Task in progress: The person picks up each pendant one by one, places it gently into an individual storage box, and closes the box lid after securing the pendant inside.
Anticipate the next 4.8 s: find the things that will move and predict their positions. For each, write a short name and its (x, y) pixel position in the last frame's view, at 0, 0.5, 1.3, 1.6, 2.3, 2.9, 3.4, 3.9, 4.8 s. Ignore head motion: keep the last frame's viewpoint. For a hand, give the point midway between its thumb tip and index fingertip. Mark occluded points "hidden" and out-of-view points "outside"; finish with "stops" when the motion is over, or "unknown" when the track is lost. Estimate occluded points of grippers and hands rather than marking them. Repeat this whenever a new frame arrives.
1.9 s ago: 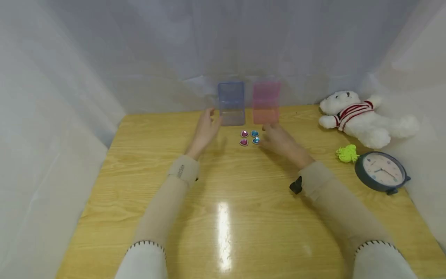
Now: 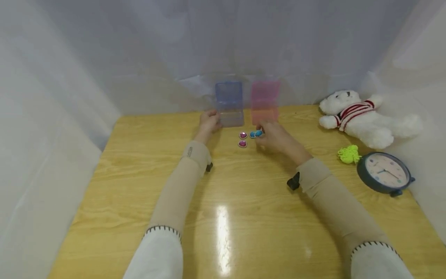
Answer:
blue gem pendant: (259, 133) (247, 123) (232, 117) (228, 114) (225, 114) (233, 123) stops
right hand: (251, 135) (240, 125) (224, 118) (221, 116) (218, 116) (224, 109) (237, 103) (248, 116) (246, 134)

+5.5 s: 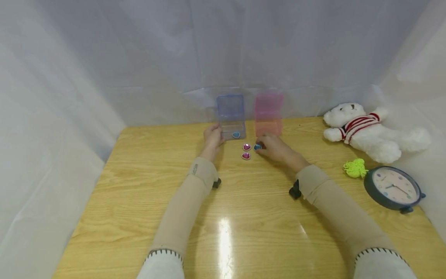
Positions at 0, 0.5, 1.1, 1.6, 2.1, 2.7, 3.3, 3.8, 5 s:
blue gem pendant: (258, 146) (254, 143) (241, 133) (234, 126) (230, 122) (227, 124) (225, 131) stops
right hand: (250, 149) (247, 145) (234, 134) (227, 127) (224, 125) (221, 125) (220, 123) (221, 116) (267, 118)

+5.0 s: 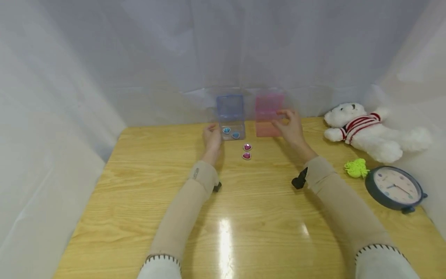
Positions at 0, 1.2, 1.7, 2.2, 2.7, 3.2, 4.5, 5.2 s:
magenta gem pendant: (247, 147) (247, 147) (247, 149) (247, 150) (249, 150) (253, 140) (261, 124) (262, 125)
left hand: (213, 126) (245, 146) (244, 149) (244, 149) (242, 151) (249, 140) (256, 126) (256, 128)

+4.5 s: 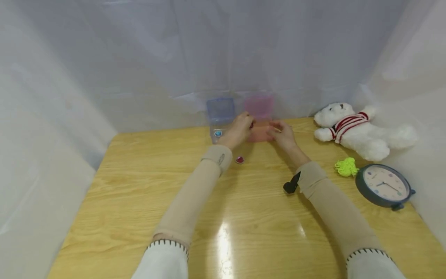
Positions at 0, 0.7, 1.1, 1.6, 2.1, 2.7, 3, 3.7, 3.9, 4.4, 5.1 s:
magenta gem pendant: (252, 126) (253, 127) (255, 130) (258, 134) stops
magenta gem pendant: (240, 160) (240, 160) (240, 160) (240, 160) (240, 160) (240, 160) (240, 160) (240, 159) (239, 159) (241, 151) (244, 144)
left hand: (247, 127) (247, 129) (248, 129) (246, 125) (240, 126) (237, 147) (235, 156) (235, 160) (234, 161) (237, 152) (245, 144)

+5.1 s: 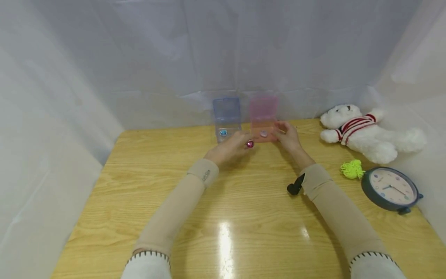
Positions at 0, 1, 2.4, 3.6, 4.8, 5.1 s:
magenta gem pendant: (249, 144) (254, 130) (259, 127) (257, 134) stops
left hand: (250, 144) (251, 131) (254, 129) (248, 115) (248, 113) (249, 118)
right hand: (267, 127) (267, 127) (267, 128) (272, 118) (271, 113) (270, 116)

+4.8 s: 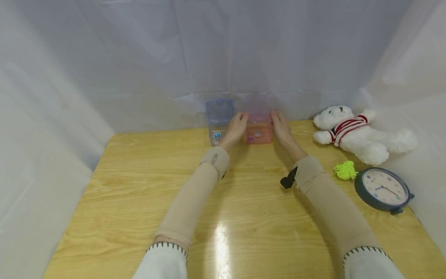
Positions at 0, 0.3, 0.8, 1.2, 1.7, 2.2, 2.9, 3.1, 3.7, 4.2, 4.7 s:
left hand: (241, 114) (243, 120) (244, 124) (244, 126) (245, 127) (222, 117) (202, 113) (203, 110) (203, 114) (204, 122) (205, 125)
right hand: (265, 114) (263, 117) (264, 120) (263, 122) (264, 121) (254, 112) (226, 112) (227, 109) (225, 116) (224, 122) (222, 125)

